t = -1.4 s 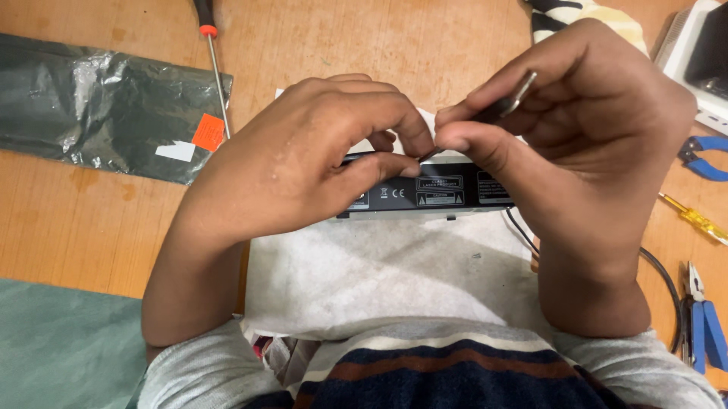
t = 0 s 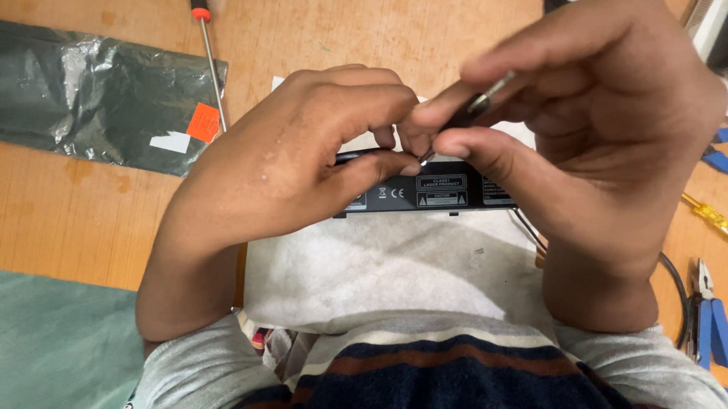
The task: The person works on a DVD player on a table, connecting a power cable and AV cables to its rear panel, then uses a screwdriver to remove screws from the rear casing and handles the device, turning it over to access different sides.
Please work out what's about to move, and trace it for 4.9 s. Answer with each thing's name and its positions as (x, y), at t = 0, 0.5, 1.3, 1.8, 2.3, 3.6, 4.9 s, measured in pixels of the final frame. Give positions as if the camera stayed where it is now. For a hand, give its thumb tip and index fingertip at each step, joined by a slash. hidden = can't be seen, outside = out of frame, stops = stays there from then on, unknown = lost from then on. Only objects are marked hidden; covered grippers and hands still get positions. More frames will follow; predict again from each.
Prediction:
black DVD player: (387, 190) (387, 188) (389, 188) (398, 195) (390, 198) (411, 211) (411, 207)
small black screwdriver: (466, 115) (474, 122) (515, 83) (558, 141) (585, 176) (578, 194) (575, 193)
left hand: (406, 177)/(406, 147) (410, 177)/(414, 147) (415, 176)/(418, 149) (409, 164)/(405, 140) (469, 200)/(498, 180) (572, 211)/(566, 194) (567, 226)/(586, 195)
right hand: (461, 113)/(503, 62) (447, 129)/(533, 83) (484, 74)/(525, 27) (640, 59)/(636, 42) (517, 227)/(535, 172) (508, 232)/(536, 179) (510, 228)/(535, 174)

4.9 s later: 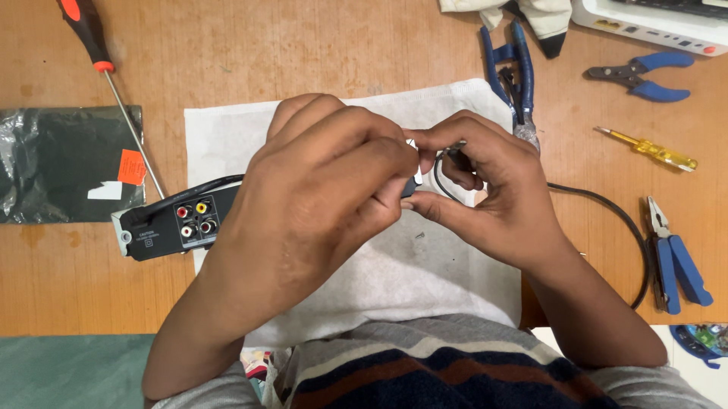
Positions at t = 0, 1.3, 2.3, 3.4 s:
small black screwdriver: (457, 155) (474, 140) (429, 129) (445, 126)
left hand: (411, 194)/(409, 161) (398, 172)/(390, 123) (385, 158)/(377, 111) (393, 146)/(375, 79)
right hand: (407, 202)/(412, 145) (450, 144)/(488, 104) (422, 146)/(435, 82) (399, 164)/(457, 96)

